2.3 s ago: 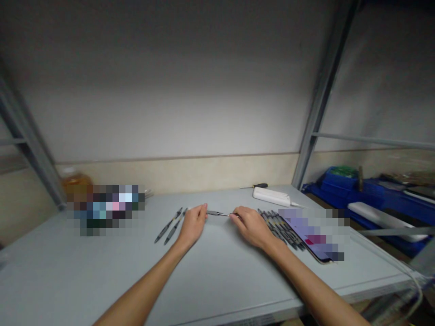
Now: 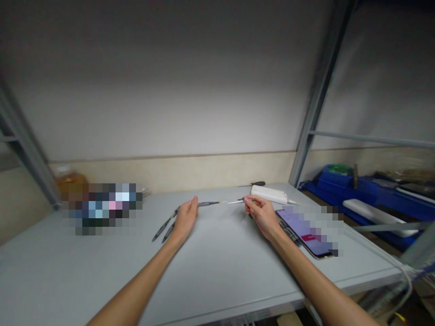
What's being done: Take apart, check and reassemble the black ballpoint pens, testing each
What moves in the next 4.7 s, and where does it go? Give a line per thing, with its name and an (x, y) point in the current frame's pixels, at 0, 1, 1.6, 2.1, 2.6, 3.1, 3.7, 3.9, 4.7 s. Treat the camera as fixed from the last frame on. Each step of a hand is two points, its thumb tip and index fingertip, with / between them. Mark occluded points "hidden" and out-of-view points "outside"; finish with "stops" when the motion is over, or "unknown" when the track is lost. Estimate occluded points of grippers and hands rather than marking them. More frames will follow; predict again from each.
black ballpoint pen: (216, 203) (219, 203) (223, 207) (222, 207) (223, 207) (223, 207) (222, 210) stops
right hand: (244, 198)/(243, 198) (244, 199)/(243, 199) (236, 206)/(234, 206) (236, 205)/(235, 205) (235, 207)/(234, 208) (233, 212)/(233, 203) (234, 211)/(233, 214) (235, 210)/(235, 220) (235, 207)/(235, 216)

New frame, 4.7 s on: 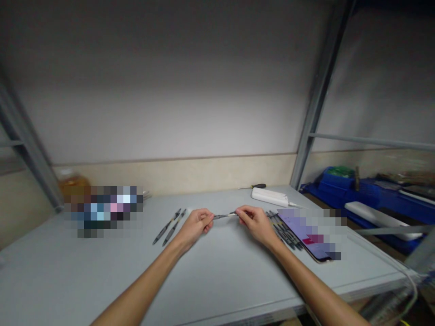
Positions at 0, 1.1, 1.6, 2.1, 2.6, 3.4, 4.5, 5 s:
black ballpoint pen: (225, 216) (244, 206) (245, 201) (248, 197) (243, 206) (252, 221) (259, 229) (259, 229)
black ballpoint pen: (175, 226) (175, 226) hidden hidden hidden hidden (219, 217) (220, 215)
left hand: (218, 214)/(215, 222) (211, 218)/(212, 218) (190, 218)/(190, 213) (184, 222)/(189, 213) (184, 222)/(189, 213) (183, 223)/(190, 214) (214, 219)/(216, 216) (212, 216)/(214, 215)
right hand: (236, 210)/(236, 219) (250, 178)/(249, 190) (252, 176)/(256, 186) (254, 175)/(258, 186) (242, 184)/(239, 186) (250, 213)/(249, 213) (225, 218)/(225, 218) (227, 222)/(227, 220)

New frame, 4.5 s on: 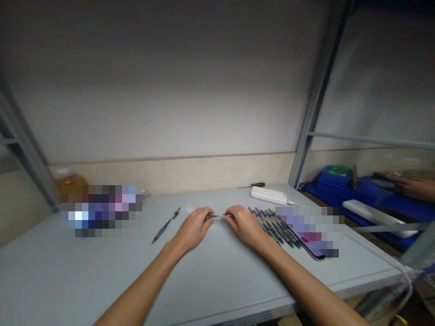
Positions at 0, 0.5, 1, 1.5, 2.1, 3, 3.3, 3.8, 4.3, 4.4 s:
black ballpoint pen: (219, 216) (220, 214) (222, 227) (219, 225) (222, 215) (220, 207) stops
left hand: (214, 218)/(216, 215) (212, 215)/(214, 214) (214, 222)/(216, 224) (213, 227)/(214, 229) (217, 215)/(218, 218) (205, 203)/(203, 216) (202, 201)/(198, 220) (203, 200)/(204, 211) (203, 201)/(201, 216) (201, 200)/(199, 215)
right hand: (224, 217)/(225, 217) (226, 221)/(227, 219) (219, 231)/(222, 239) (227, 223)/(225, 224) (227, 216)/(229, 217) (232, 209)/(231, 206) (232, 208)/(233, 205) (234, 208)/(234, 205) (235, 206)/(236, 201) (236, 205)/(236, 199)

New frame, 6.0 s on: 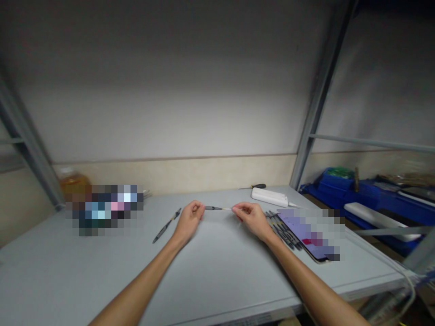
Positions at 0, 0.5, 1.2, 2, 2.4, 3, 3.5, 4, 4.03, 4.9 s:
black ballpoint pen: (220, 208) (221, 206) (222, 209) (221, 213) (220, 213) (223, 221) (224, 222) (222, 212) (223, 211) (248, 201)
left hand: (207, 205)/(205, 212) (207, 206)/(204, 207) (210, 208)/(206, 210) (210, 209)/(206, 212) (212, 209)/(207, 213) (218, 219)/(225, 221) (220, 222)/(228, 223) (212, 214)/(215, 213) (211, 214)/(214, 212) (185, 217)/(187, 212)
right hand: (233, 207)/(233, 213) (233, 207)/(232, 206) (234, 204)/(234, 216) (230, 212)/(230, 220) (225, 220)/(227, 216) (226, 219)/(231, 225) (227, 222)/(229, 228) (229, 216)/(227, 210) (230, 214)/(227, 209) (257, 174)/(258, 186)

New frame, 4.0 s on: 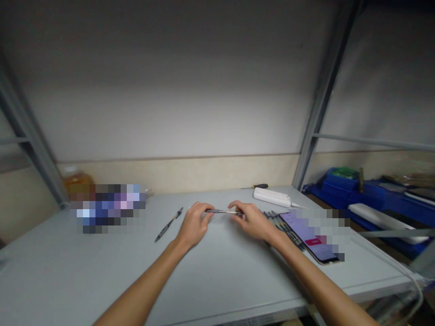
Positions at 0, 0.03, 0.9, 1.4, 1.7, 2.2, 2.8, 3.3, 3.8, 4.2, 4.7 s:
black ballpoint pen: (224, 212) (225, 211) (250, 202) (249, 203) (250, 202) (241, 212) (249, 219) (248, 217) (258, 225) stops
black ballpoint pen: (169, 225) (169, 225) (169, 225) (169, 225) (169, 225) (169, 225) hidden hidden (221, 219) (221, 214) (225, 222)
left hand: (213, 213)/(217, 212) (213, 214)/(216, 212) (186, 217)/(189, 212) (182, 218)/(188, 211) (181, 217)/(187, 213) (179, 217)/(185, 212) (180, 217)/(184, 212) (179, 217)/(182, 213) (220, 220)/(222, 218) (210, 213)/(212, 212) (223, 223)/(220, 227)
right hand: (231, 216)/(229, 210) (232, 214)/(229, 209) (259, 174)/(261, 186) (259, 175)/(263, 188) (259, 175)/(263, 188) (238, 192)/(233, 193) (248, 213)/(247, 211) (247, 215)/(247, 210) (222, 222)/(220, 218) (232, 214)/(231, 216) (227, 222)/(232, 225)

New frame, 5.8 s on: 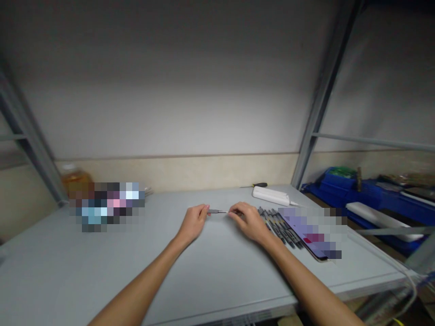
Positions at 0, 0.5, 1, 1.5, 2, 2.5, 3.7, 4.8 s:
black ballpoint pen: (222, 212) (221, 207) (224, 204) (219, 203) (219, 200) (219, 200) (222, 204) (222, 207)
left hand: (209, 205)/(210, 216) (205, 200)/(204, 217) (210, 202)/(206, 215) (201, 197)/(194, 214) (199, 196)/(191, 210) (199, 196)/(192, 211) (207, 203)/(205, 204) (209, 205)/(206, 206)
right hand: (230, 212)/(229, 213) (234, 207)/(232, 205) (237, 204)/(236, 200) (237, 204)/(236, 200) (244, 198)/(244, 194) (242, 199)/(242, 195) (234, 207)/(233, 206) (234, 205)/(234, 215)

